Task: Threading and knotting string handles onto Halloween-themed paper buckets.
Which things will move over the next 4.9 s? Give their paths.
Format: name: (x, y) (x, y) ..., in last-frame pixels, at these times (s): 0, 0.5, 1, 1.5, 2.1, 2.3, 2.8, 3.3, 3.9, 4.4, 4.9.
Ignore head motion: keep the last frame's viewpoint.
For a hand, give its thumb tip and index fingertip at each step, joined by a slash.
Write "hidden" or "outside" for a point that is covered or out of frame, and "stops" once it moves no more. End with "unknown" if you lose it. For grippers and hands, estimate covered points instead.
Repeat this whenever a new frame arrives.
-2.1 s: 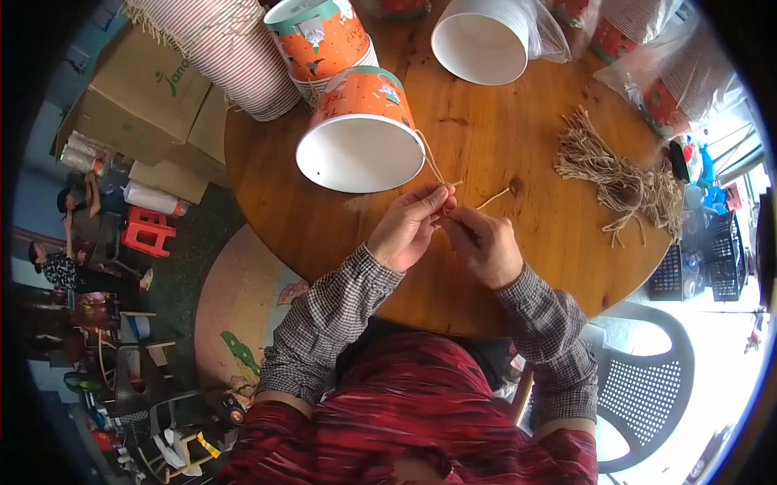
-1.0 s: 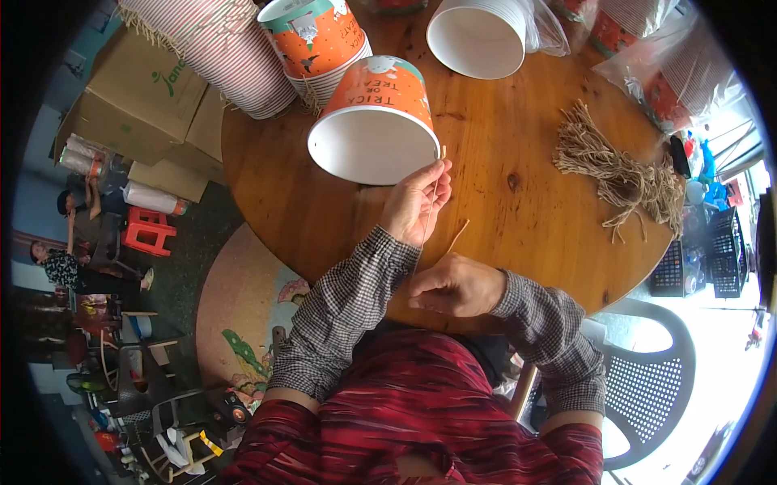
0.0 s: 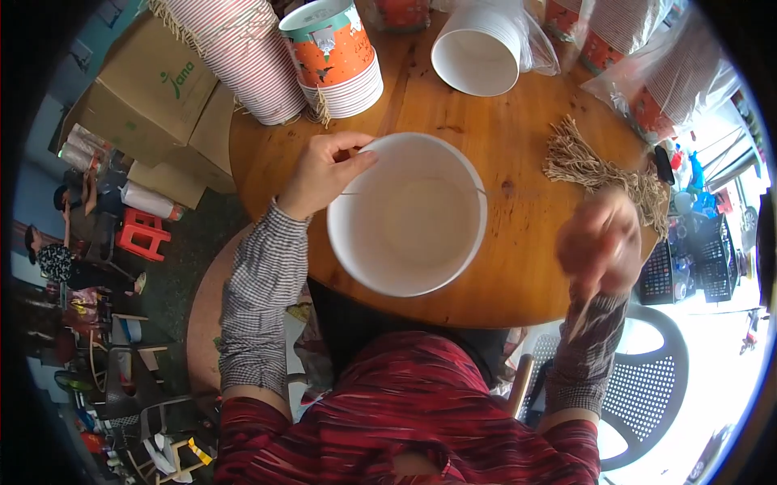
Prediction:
orange Halloween paper bucket: (407, 213) (383, 216) (383, 216) (387, 219) (362, 215) (366, 202) (367, 196) stops
tan twine string: (481, 192) (435, 166) (424, 168) (420, 112) (432, 146) (434, 148) (436, 155) (449, 180) (442, 226) (450, 221) (450, 224)
left hand: (375, 155)/(379, 146) (317, 128)/(342, 145) (304, 165)/(312, 172) (312, 191)/(317, 189) (308, 163)/(313, 168) (308, 153)/(316, 158) (397, 221)/(382, 201) (441, 239)/(433, 232) (440, 274)/(436, 266) (455, 289)/(427, 261) (449, 265)/(436, 261)
right hand: (621, 240)/(582, 211) (556, 175)/(537, 155) (531, 176)/(518, 158) (547, 91)/(525, 49) (511, 150)/(492, 108) (490, 158)/(472, 120) (473, 173)/(452, 136) (483, 216)/(468, 190) (455, 278)/(452, 265) (461, 272)/(464, 269) (455, 275)/(463, 270)

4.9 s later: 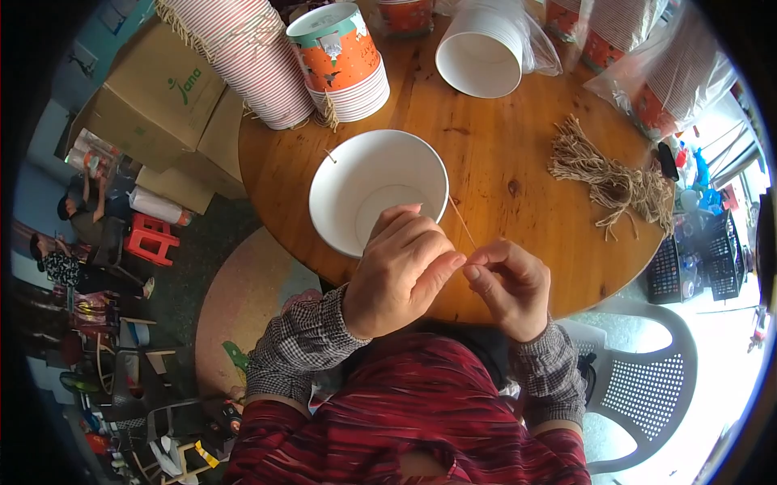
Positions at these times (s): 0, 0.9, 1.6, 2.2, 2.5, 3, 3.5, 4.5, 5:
orange Halloween paper bucket: (379, 192) (379, 192) (393, 194) (394, 188) (398, 189) (411, 183) (415, 183) (378, 179) (374, 182)
tan twine string: (460, 219) (455, 224) (450, 216) (438, 213) (428, 228) (458, 220) (452, 189) (418, 168) (417, 155)
left hand: (460, 259)/(447, 255) (448, 256)/(443, 253) (412, 251)/(419, 214) (402, 232)/(411, 200) (406, 239)/(422, 205) (406, 242)/(407, 231) (409, 240)/(405, 235) (402, 221)/(394, 198) (392, 218)/(390, 217)
right hand: (466, 271)/(473, 266) (463, 263)/(466, 255) (460, 242)/(459, 241) (435, 241)/(443, 238) (432, 238)/(440, 235) (488, 211)/(491, 203) (440, 189)/(446, 169) (411, 195)/(415, 195) (457, 170)/(444, 145)

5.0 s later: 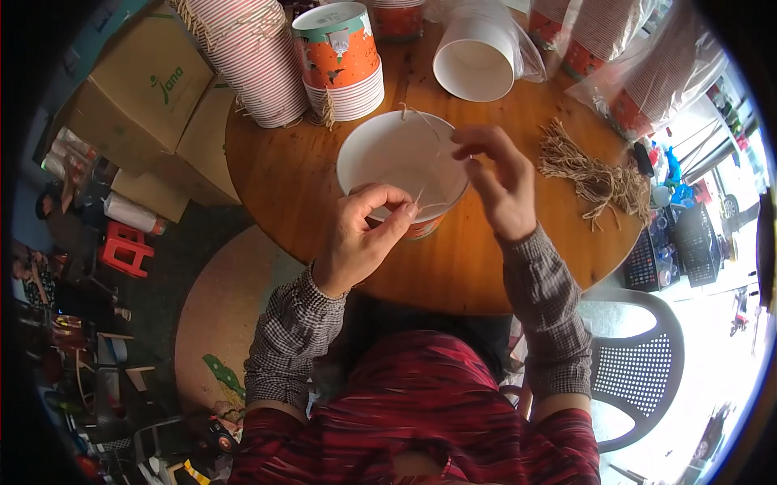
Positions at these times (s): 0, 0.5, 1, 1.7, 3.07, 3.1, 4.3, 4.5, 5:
tan twine string: (437, 148) (415, 183) (422, 179) (420, 180) (425, 154) (425, 154) (427, 169) (426, 170) (410, 181)
left hand: (412, 208)/(409, 208) (411, 206)/(410, 209) (414, 210)/(412, 210) (412, 207)/(410, 208) (396, 218)/(408, 218) (396, 218)/(409, 219) (400, 219)/(402, 211) (400, 219)/(401, 212) (391, 214)/(403, 211)
right hand: (473, 163)/(462, 140) (440, 215)/(444, 194) (433, 199)/(444, 195) (444, 228)/(452, 193) (418, 226)/(417, 213) (417, 225)/(417, 212) (420, 221)/(419, 205) (420, 219)/(417, 204) (425, 225)/(429, 206)

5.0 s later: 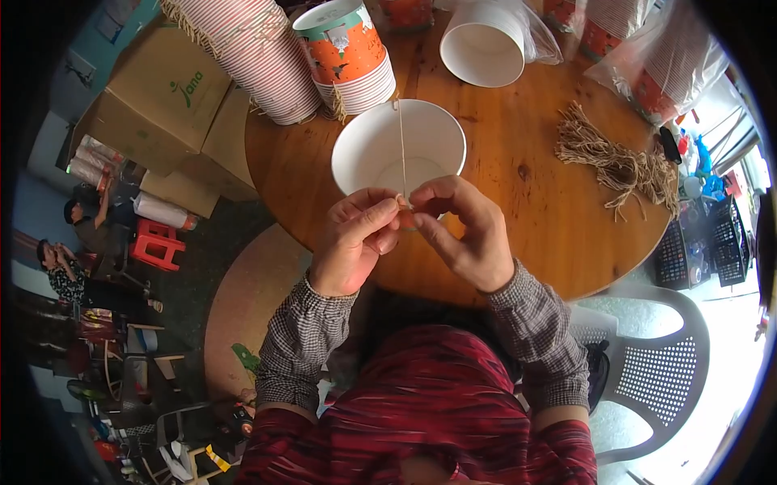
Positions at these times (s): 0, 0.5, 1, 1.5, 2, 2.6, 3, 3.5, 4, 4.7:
orange Halloween paper bucket: (399, 159) (399, 160) (400, 159) (430, 165) (438, 149) (434, 148) (435, 147) (431, 153) (426, 164) (438, 165)
tan twine string: (404, 170) (409, 172) (403, 172) (437, 176) (440, 154) (431, 143) (447, 127) (427, 153) (420, 161) (445, 155)
left hand: (386, 204)/(400, 201) (397, 213)/(404, 207) (395, 218)/(398, 213) (403, 219)/(407, 213) (413, 189)/(419, 184) (407, 168)/(404, 149) (427, 160)/(429, 156) (418, 154)/(418, 156) (415, 154)/(423, 159) (404, 205)/(396, 205)
right hand: (422, 215)/(424, 195) (424, 213)/(426, 200) (419, 211)/(417, 198) (428, 224)/(427, 215) (443, 176)/(444, 173) (440, 156)/(440, 148) (440, 158)/(440, 150) (440, 168)/(437, 155) (445, 157)/(442, 145) (494, 111)/(499, 106)

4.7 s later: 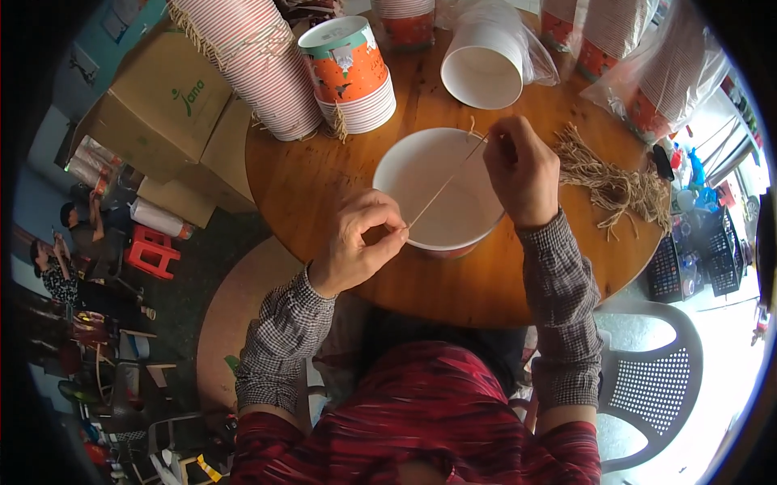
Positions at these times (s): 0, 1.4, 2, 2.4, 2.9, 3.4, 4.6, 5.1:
orange Halloween paper bucket: (439, 193) (461, 124) (482, 172) (477, 168) (462, 119) (454, 114) (337, 28) (323, 35)
tan twine string: (447, 183) (492, 86) (408, 168) (401, 163) (468, 149) (435, 120) (338, 66) (320, 73)
left hand: (405, 230)/(397, 230) (444, 159)/(431, 140) (415, 142)/(413, 124) (443, 185)/(440, 155) (411, 151)/(405, 143) (397, 133)/(396, 135) (458, 175)/(457, 169) (395, 130)/(379, 102)
right hand: (494, 141)/(500, 136) (483, 197)/(480, 188) (530, 159)/(520, 153) (526, 156)/(517, 155) (501, 173)/(498, 156) (486, 166)/(485, 158) outside (300, 12)/outside

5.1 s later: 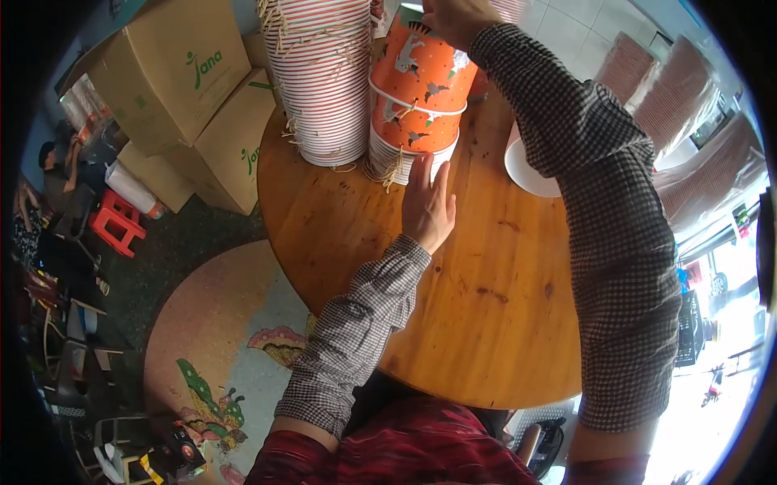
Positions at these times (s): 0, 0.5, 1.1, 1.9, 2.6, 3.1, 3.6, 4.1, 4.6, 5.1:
orange Halloween paper bucket: (424, 62) (413, 99) (413, 103) (416, 101) (431, 102) stops
tan twine string: (410, 110) (406, 137) (401, 147) (404, 147) (418, 148) (410, 151) (390, 152) (398, 161) (398, 156) (388, 154)
left hand: (451, 194)/(447, 160) (452, 193)/(447, 160) (451, 193)/(448, 161) (452, 193)/(446, 163) (430, 169)/(418, 155) (418, 162)/(396, 150) (408, 169)/(385, 169) (398, 177)/(392, 180) (406, 163)/(395, 164) (377, 160)/(375, 159)
right hand: (415, 23)/(431, 11) (402, 50)/(405, 45) (403, 59)/(404, 56) (402, 67)/(408, 64) (468, 91)/(465, 80) (512, 237)/(508, 233) stops

